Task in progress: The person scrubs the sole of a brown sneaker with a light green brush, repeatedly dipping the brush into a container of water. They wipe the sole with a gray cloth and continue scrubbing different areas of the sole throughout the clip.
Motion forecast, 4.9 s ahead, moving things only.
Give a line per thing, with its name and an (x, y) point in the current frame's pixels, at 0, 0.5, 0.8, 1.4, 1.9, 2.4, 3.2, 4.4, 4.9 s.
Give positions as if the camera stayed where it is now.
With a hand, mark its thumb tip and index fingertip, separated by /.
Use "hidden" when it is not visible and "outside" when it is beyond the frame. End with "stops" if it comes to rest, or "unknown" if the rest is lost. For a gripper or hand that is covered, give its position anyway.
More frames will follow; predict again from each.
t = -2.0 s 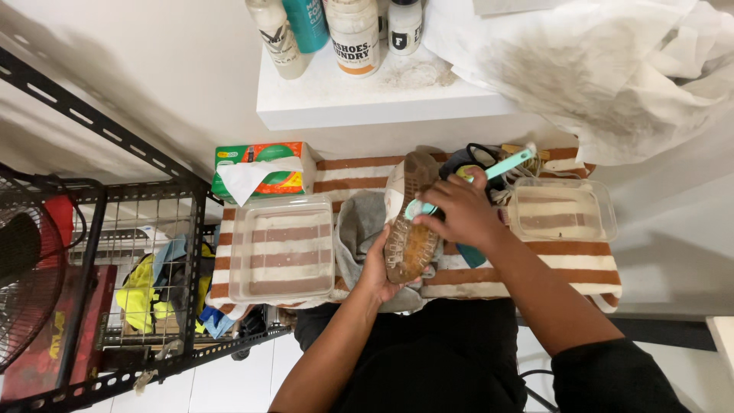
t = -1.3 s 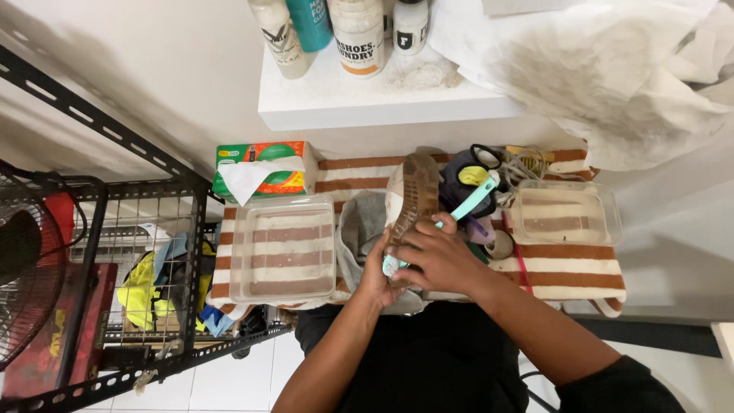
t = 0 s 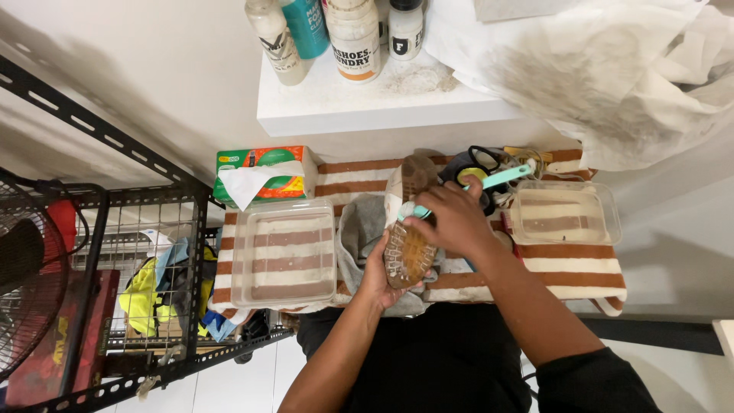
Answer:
light green long-handled brush: (468, 190) (459, 190) (460, 190) (460, 186) (442, 210) (452, 215) (461, 208) (457, 217) (478, 189)
right hand: (408, 226)/(422, 214) (402, 237)/(415, 219) (404, 235)/(415, 219) (403, 227)/(414, 215) (388, 268)/(398, 248) (394, 271)/(412, 254) (397, 254)/(411, 238) (396, 261)/(409, 245) (417, 223)/(434, 211)

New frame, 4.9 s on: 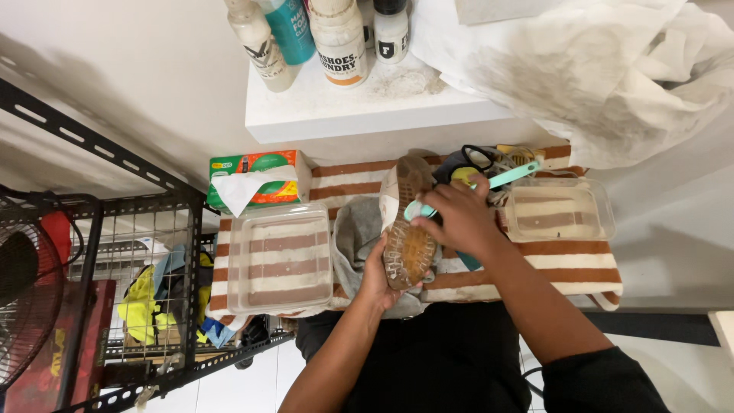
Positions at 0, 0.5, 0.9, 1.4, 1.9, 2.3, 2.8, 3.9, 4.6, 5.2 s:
light green long-handled brush: (473, 189) (466, 189) (461, 191) (463, 196) (441, 230) (473, 219) (654, 242) (453, 205) (469, 201) (458, 202)
right hand: (413, 225)/(429, 213) (410, 233)/(422, 215) (399, 235)/(417, 219) (405, 242)/(423, 225) (382, 292)/(402, 270) (412, 262)/(429, 249) (565, 235)/(586, 239) (397, 263)/(411, 244) (405, 247)/(426, 232) (394, 251)/(412, 236)

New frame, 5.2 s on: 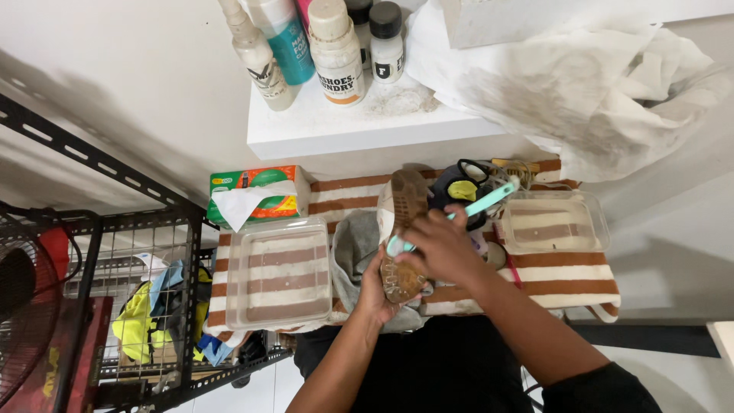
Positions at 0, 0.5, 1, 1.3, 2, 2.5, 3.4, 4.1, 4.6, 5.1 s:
light green long-handled brush: (453, 216) (456, 213) (437, 239) (443, 240) (437, 234) (446, 228) (442, 229) (438, 230) (440, 247) (457, 232)
right hand: (391, 264)/(409, 249) (400, 257)/(413, 239) (380, 298)/(398, 277) (382, 295)/(396, 273) (388, 299)/(402, 276) (385, 277)/(401, 261) (386, 292)/(400, 269) (390, 295)/(404, 271) (389, 312)/(402, 290) (395, 284)/(410, 267)

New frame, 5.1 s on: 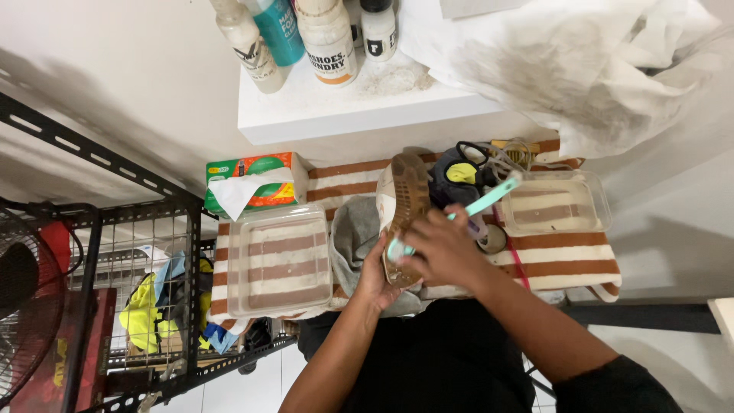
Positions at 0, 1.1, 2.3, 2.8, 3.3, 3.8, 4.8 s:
light green long-handled brush: (454, 215) (457, 203) (446, 214) (462, 201) (650, 228) (641, 220) (457, 218)
right hand: (393, 268)/(408, 251) (398, 240)/(410, 226) (388, 276)/(399, 256) (402, 255)/(419, 236) (565, 218)/(580, 205) (556, 206)/(576, 199) (401, 274)/(416, 252)

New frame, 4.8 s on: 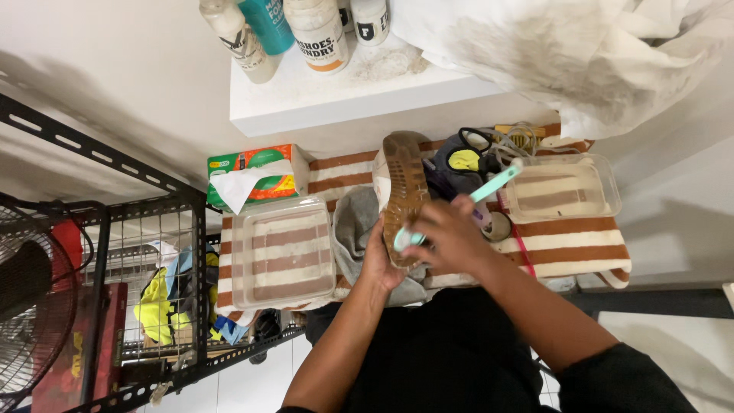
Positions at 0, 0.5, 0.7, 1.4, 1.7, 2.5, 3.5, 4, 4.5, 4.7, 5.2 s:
light green long-handled brush: (458, 204) (462, 197) (472, 185) (445, 220) (443, 221) (447, 216) (463, 216) (478, 211) (471, 199) (454, 220) (456, 206)
right hand: (401, 262)/(417, 240) (399, 252)/(418, 232) (411, 235)/(427, 219) (390, 279)/(405, 259) (389, 285)/(405, 262) (392, 278)/(408, 257) (408, 268)/(418, 251) (417, 253)/(431, 239) (417, 252)/(435, 232) (406, 278)/(419, 262) (414, 242)/(429, 219)

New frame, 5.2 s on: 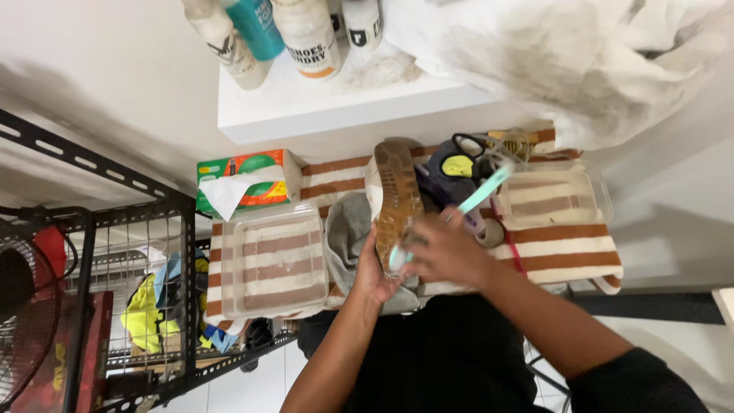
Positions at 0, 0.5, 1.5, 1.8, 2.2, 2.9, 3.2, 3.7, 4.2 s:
light green long-handled brush: (451, 215) (460, 190) (439, 218) (443, 211) (456, 183) (450, 207) (442, 219) (439, 186) (446, 176)
right hand: (408, 251)/(424, 228) (401, 243)/(418, 225) (399, 290)/(408, 265) (396, 275)/(411, 253) (402, 234)/(414, 214) (395, 268)/(412, 247) (394, 283)/(402, 262) (377, 236)/(391, 217) (386, 222)/(399, 201)

